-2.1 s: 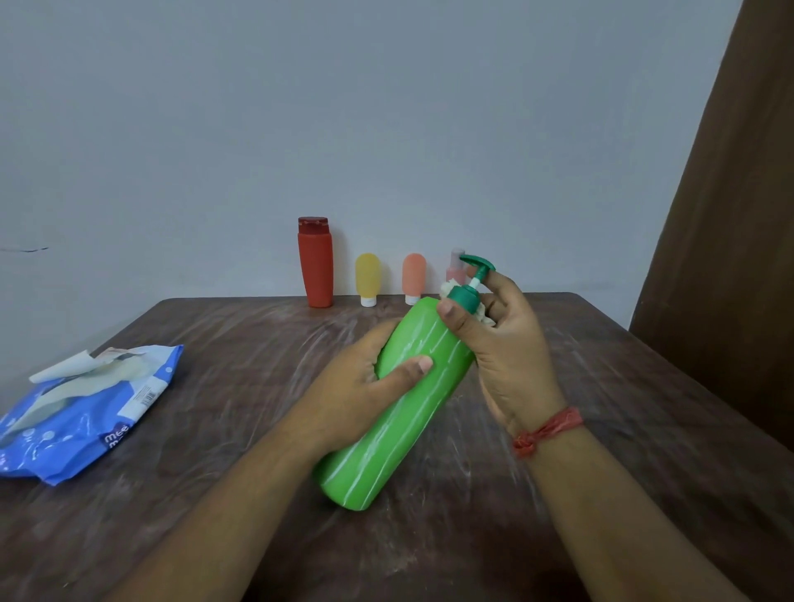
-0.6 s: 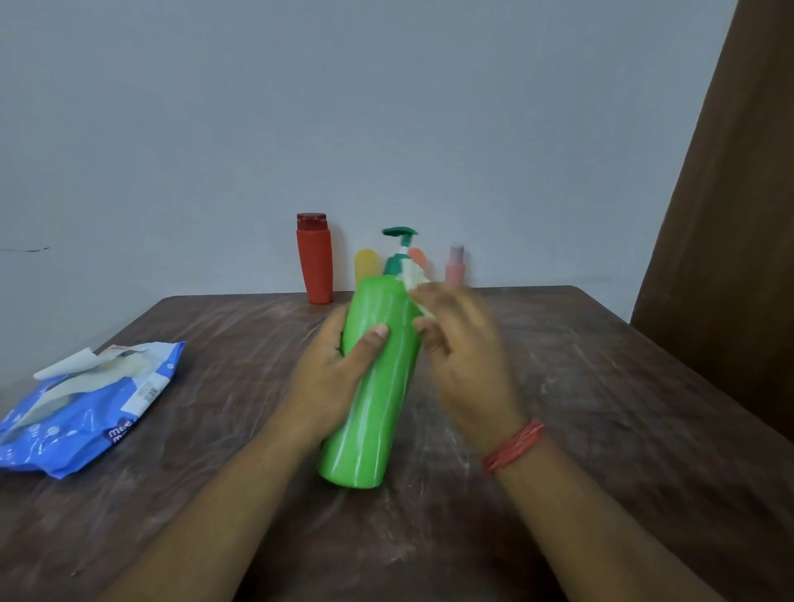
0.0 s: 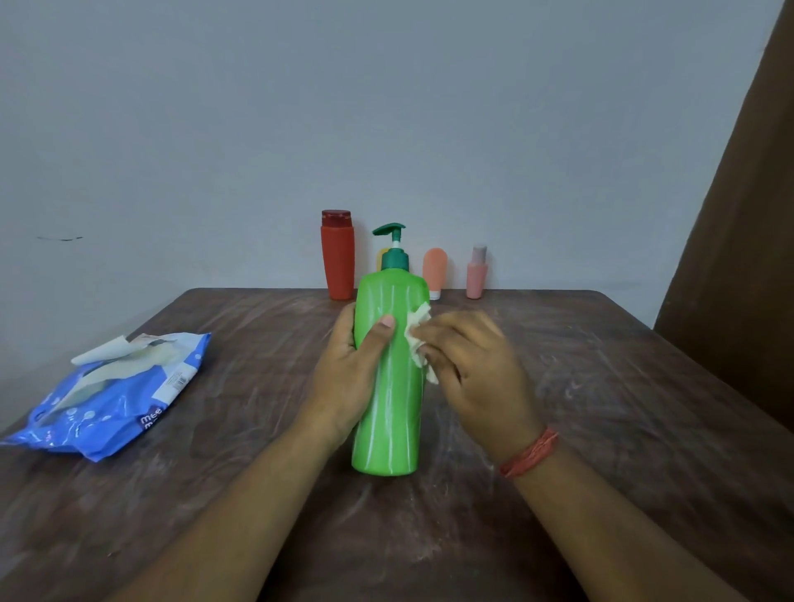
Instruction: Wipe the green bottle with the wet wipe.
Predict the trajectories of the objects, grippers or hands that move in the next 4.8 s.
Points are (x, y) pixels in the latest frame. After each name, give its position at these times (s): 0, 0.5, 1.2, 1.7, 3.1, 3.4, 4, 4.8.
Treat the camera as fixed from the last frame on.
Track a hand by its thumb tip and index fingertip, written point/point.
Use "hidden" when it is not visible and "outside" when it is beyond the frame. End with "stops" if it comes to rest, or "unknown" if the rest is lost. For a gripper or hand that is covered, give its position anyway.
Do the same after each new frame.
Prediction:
green pump bottle: (391, 360) (405, 371) (402, 371) (385, 362) (348, 356) (347, 353) (366, 348) (396, 368)
white wet wipe: (419, 338) (427, 306) (418, 335) (409, 331) (394, 423) (393, 450) (370, 428) (409, 343)
left hand: (391, 315)/(391, 302) (398, 320)/(401, 306) (400, 320)/(400, 309) (375, 313)/(379, 307) (330, 310)/(333, 309) (329, 307)/(332, 307) (351, 305)/(352, 301) (370, 312)/(425, 328)
right hand: (430, 345)/(418, 327) (447, 330)/(428, 304) (451, 342)/(427, 331) (429, 353)/(411, 335) (397, 411)/(386, 399) (388, 433)/(388, 427) (374, 408)/(361, 397) (418, 346)/(408, 334)

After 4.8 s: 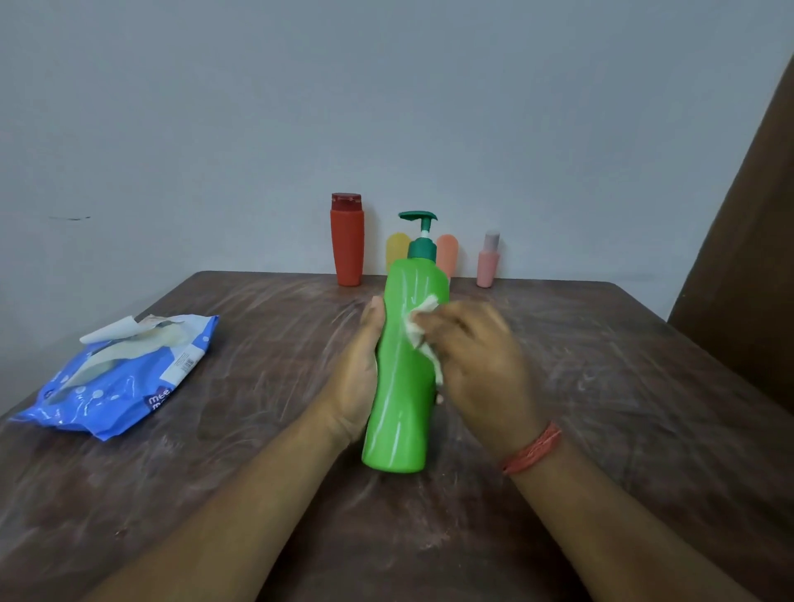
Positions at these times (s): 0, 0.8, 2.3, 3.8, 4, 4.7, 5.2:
green pump bottle: (407, 355) (435, 356) (412, 348) (390, 331) (377, 335) (368, 338) (369, 337)
white wet wipe: (422, 329) (434, 300) (420, 313) (388, 354) (386, 411) (380, 403) (400, 411)
left hand: (382, 296)/(438, 314) (422, 300)/(446, 280) (389, 293)/(410, 290) (374, 295)/(385, 295) (362, 292)/(368, 294) (344, 296)/(364, 313) (339, 299)/(375, 315)
right hand: (431, 333)/(421, 320) (450, 303)/(442, 280) (436, 327)/(419, 319) (403, 363)/(381, 357) (402, 410)/(379, 412) (390, 406)/(379, 404) (399, 399)/(395, 398)

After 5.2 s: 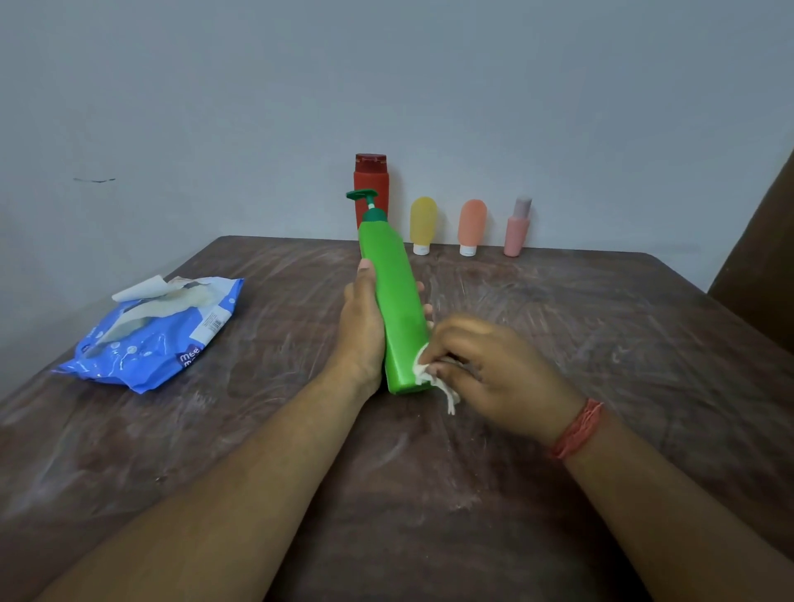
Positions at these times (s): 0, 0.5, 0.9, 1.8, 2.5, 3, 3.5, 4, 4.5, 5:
green pump bottle: (396, 302) (403, 305) (405, 305) (455, 327) (447, 330) (446, 329) (440, 323) (409, 315) (366, 305) (364, 304)
white wet wipe: (429, 375) (438, 383) (433, 391) (511, 263) (498, 271) (508, 267) (484, 287) (443, 350) (424, 355) (391, 346)
left hand: (366, 261)/(401, 280) (374, 269)/(422, 288) (375, 271)/(423, 290) (434, 278)/(494, 315) (430, 277)/(492, 316) (428, 276)/(494, 315) (416, 274)/(477, 305) (376, 270)/(436, 293) (324, 272)/(388, 275) (328, 276)/(393, 284)
right hand: (429, 363)/(424, 362) (438, 375)/(434, 374) (428, 384)/(420, 378) (522, 276)/(512, 258) (500, 287)/(496, 279) (509, 271)/(515, 265) (481, 296)/(486, 291) (436, 344)/(447, 340) (418, 356)/(425, 354) (404, 348)/(401, 357)

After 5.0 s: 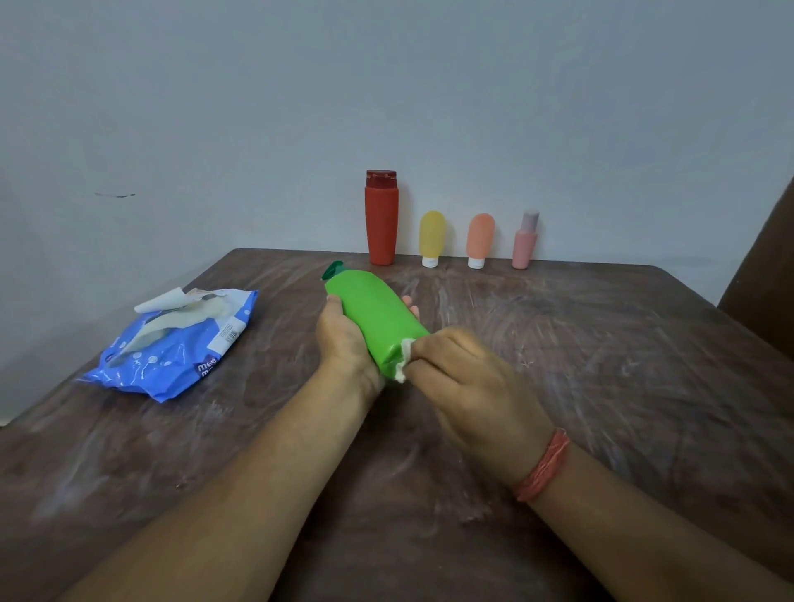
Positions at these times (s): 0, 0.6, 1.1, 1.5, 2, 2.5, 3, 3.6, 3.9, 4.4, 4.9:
green pump bottle: (376, 317) (381, 318) (385, 316) (438, 333) (453, 339) (397, 311) (429, 325) (487, 344) (459, 336) (414, 321) (416, 319)
white wet wipe: (403, 359) (388, 367) (420, 337) (462, 318) (499, 280) (410, 365) (431, 329) (488, 255) (451, 335) (435, 436) (407, 396)
left hand: (341, 289)/(404, 297) (350, 291)/(409, 305) (350, 283)/(414, 297) (415, 288)/(466, 309) (429, 288)/(495, 320) (364, 273)/(430, 294) (419, 274)/(432, 285) (457, 271)/(505, 262) (406, 277)/(451, 289) (372, 269)/(426, 289) (369, 266)/(442, 290)
right hand: (416, 360)/(413, 369) (404, 361)/(399, 373) (428, 340)/(423, 334) (464, 312)/(465, 311) (506, 300)/(497, 287) (427, 376)/(414, 368) (450, 341)/(439, 337) (528, 273)/(500, 248) (472, 329)/(445, 330) (451, 427)/(438, 441) (440, 383)/(416, 390)

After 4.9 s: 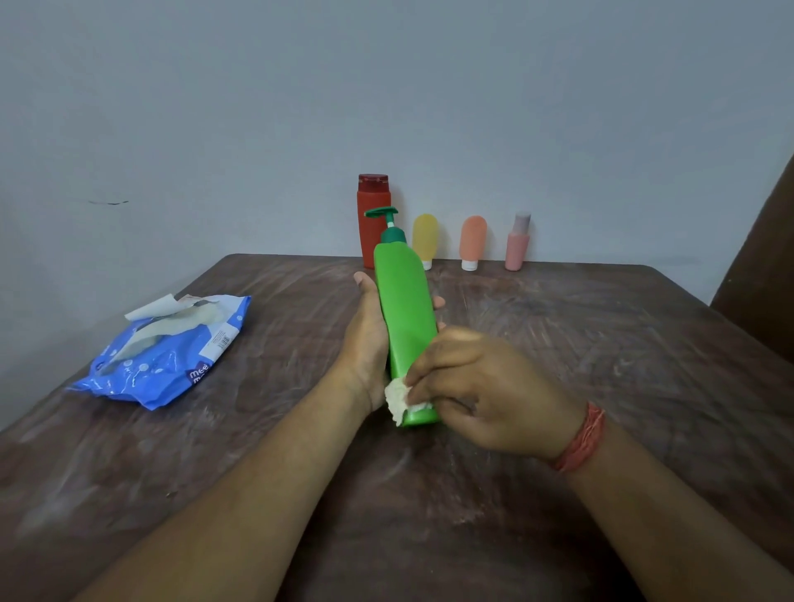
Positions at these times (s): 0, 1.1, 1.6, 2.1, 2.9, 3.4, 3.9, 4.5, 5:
green pump bottle: (408, 323) (472, 344) (475, 348) (475, 347) (428, 323) (420, 339) (424, 340) (452, 336) (443, 341)
white wet wipe: (398, 400) (519, 250) (534, 322) (537, 263) (454, 314) (460, 344) (451, 308) (483, 278) (456, 276)
left hand: (359, 271)/(434, 293) (486, 302)/(475, 282) (483, 301)/(480, 302) (488, 303)/(484, 302) (392, 264)/(414, 275) (375, 288)/(427, 306) (384, 279)/(442, 294) (417, 273)/(475, 289) (404, 271)/(484, 287)
right hand: (431, 386)/(407, 393) (536, 277)/(525, 253) (537, 262)/(514, 272) (533, 270)/(534, 252) (430, 342)/(438, 298) (451, 339)/(448, 319) (467, 326)/(446, 291) (497, 282)/(486, 265) (492, 298)/(463, 271)

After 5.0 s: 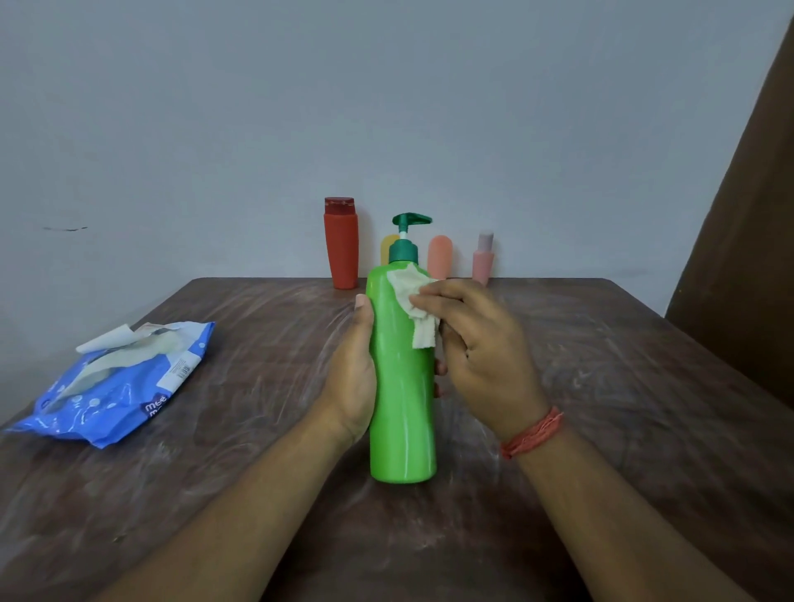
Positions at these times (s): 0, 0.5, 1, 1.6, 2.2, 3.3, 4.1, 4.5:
green pump bottle: (402, 362) (409, 361) (424, 364) (410, 367) (385, 343) (335, 345) (335, 346) (323, 339)
white wet wipe: (413, 298) (426, 290) (460, 276) (390, 304) (376, 426) (392, 399) (368, 365) (376, 389)
left hand: (362, 295)/(440, 308) (376, 296)/(442, 313) (398, 294)/(458, 323) (375, 294)/(433, 307) (332, 293)/(396, 311) (271, 309)/(369, 318) (275, 322)/(361, 321) (258, 307)/(357, 307)
right hand: (449, 319)/(420, 293) (453, 310)/(433, 284) (484, 288)/(467, 261) (410, 330)/(397, 307) (395, 420)/(372, 419) (406, 397)/(388, 392) (382, 363)/(376, 367) (387, 375)/(380, 375)

